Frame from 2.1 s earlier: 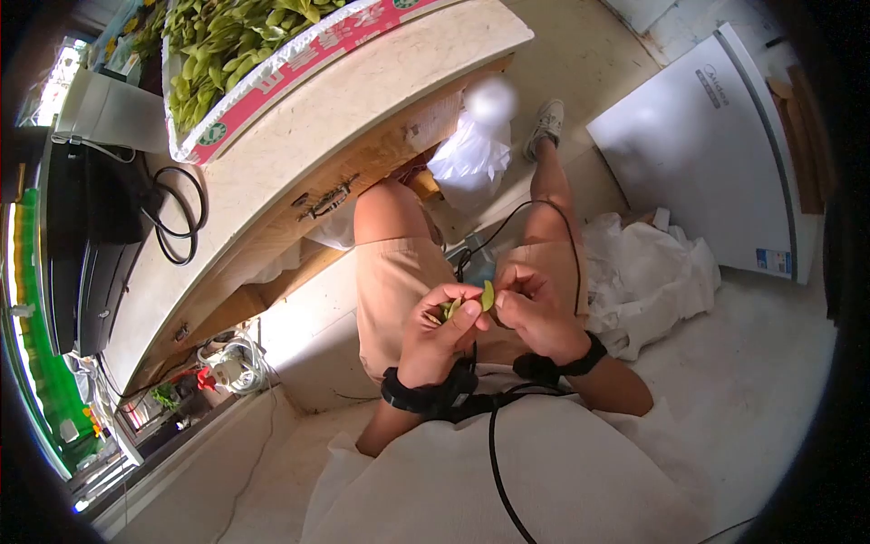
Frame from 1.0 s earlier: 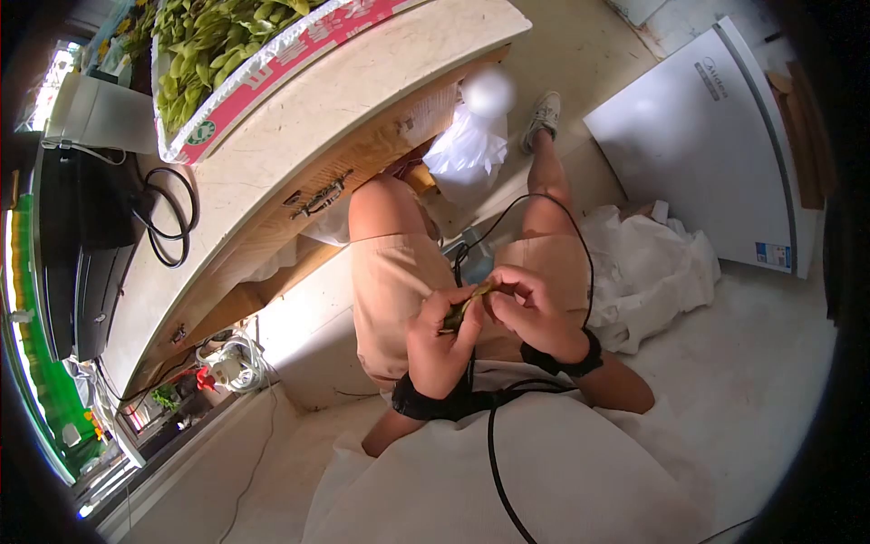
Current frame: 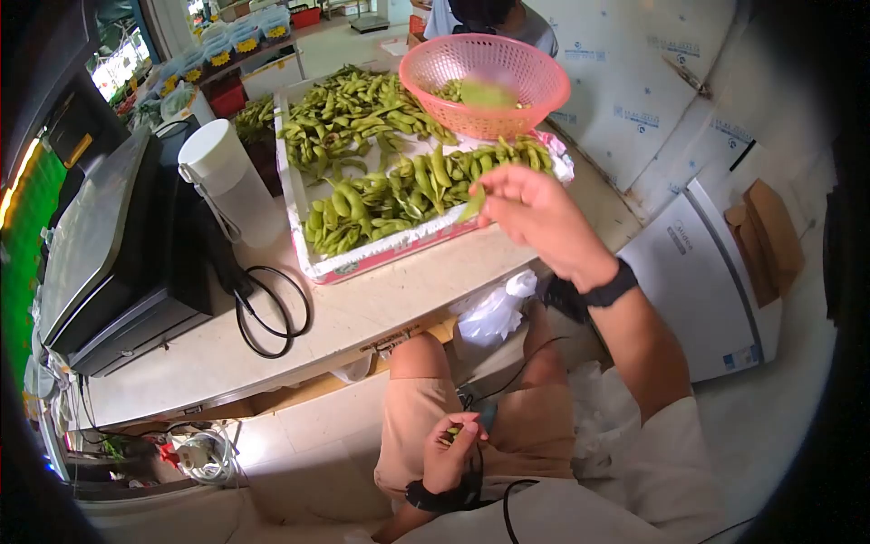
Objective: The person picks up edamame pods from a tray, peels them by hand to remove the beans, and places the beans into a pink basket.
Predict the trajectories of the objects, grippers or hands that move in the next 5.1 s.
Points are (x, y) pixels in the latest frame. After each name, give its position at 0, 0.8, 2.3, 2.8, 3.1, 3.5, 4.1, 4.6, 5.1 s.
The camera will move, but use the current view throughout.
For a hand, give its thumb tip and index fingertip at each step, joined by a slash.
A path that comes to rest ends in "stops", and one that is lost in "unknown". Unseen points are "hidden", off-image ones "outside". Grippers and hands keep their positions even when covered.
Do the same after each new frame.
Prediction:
handful of edamame pods: (451, 432) (438, 437) (469, 435) (476, 437) (479, 438) (476, 432) (479, 438) (493, 441) (484, 439)
left hand: (472, 422)/(477, 417) (420, 415)/(452, 409) (496, 429)/(493, 426) (505, 427)/(499, 413) (503, 427)/(499, 420) (495, 418)/(498, 417) (498, 425)/(497, 426) stops
right hand: (490, 206)/(479, 202) (474, 390)/(479, 407) (506, 422)/(507, 422) (510, 418)/(515, 417) (510, 422)/(516, 422) (506, 424)/(510, 424) stops

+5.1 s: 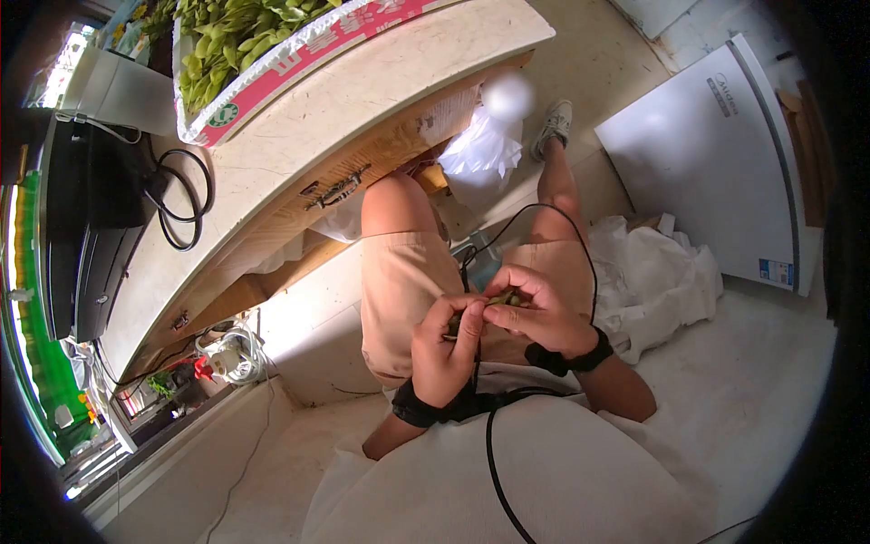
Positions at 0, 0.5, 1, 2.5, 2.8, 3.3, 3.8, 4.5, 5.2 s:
green edamame pod: (498, 298) (499, 301) (500, 303) (496, 303) (488, 312) (482, 310) (493, 319) (484, 317) (487, 324)
handful of shelled beans: (518, 299) hidden hidden (521, 305) (517, 312) hidden hidden (523, 310) (508, 316)
left hand: (481, 310)/(480, 305) (490, 308)/(477, 303) (496, 315)/(484, 307) (467, 317)/(472, 316) (460, 305)/(469, 315) (469, 316)/(475, 318) (476, 318)/(484, 320) stops
right hand: (491, 310)/(488, 300) (500, 305)/(491, 297) (501, 309)/(489, 296) (491, 317)/(496, 306) (484, 326)/(490, 308) (496, 316)/(494, 298) (506, 296)/(496, 304) (489, 324)/(490, 302) (494, 304)/(486, 312)

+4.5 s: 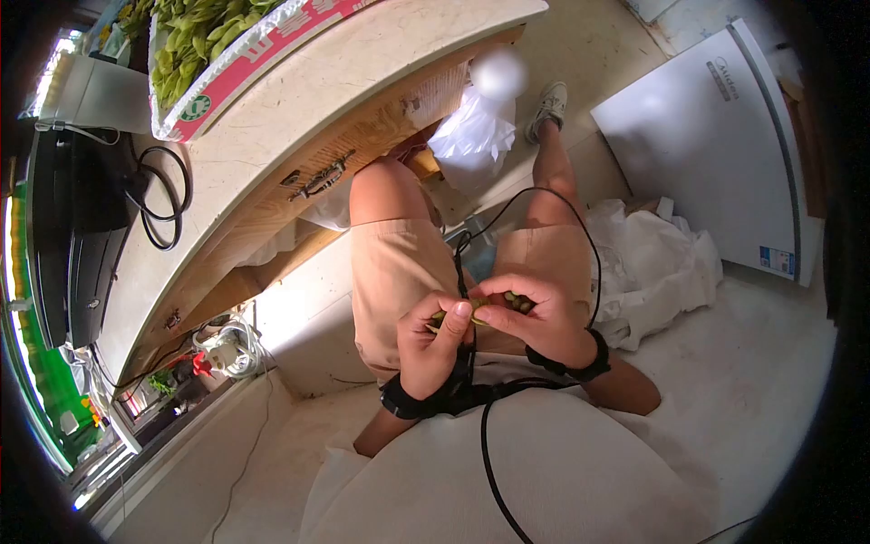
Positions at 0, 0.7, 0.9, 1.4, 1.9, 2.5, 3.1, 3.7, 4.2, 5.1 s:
green edamame pod: (477, 309) (480, 316) (482, 318) (465, 315) (418, 300) outside hidden hidden outside outside
green edamame pod: hidden hidden hidden hidden hidden hidden hidden hidden (479, 282) (530, 230)
handful of edamame pods: (435, 321) (441, 326) (440, 329) hidden hidden hidden hidden hidden hidden (469, 252)
handful of shelled beans: (518, 302) (503, 308) (498, 310) (504, 290) (454, 145) outside (408, 169) (468, 372) (560, 263) hidden
left hand: (463, 307)/(470, 315) (464, 305)/(472, 317) (466, 307)/(472, 319) (443, 303)/(451, 318) (367, 301)/(389, 315) (361, 314)/(389, 323) (376, 324)/(420, 321) (431, 336)/(464, 350) (444, 293)/(472, 296) (515, 251)/(507, 234)
right hand: (482, 317)/(483, 293) (488, 295)/(479, 304) (494, 289)/(481, 296) (506, 283)/(488, 286) (451, 312)/(446, 304) outside (408, 360)/(407, 338) (446, 380)/(455, 357) (513, 267)/(514, 250) (554, 242)/(536, 242)

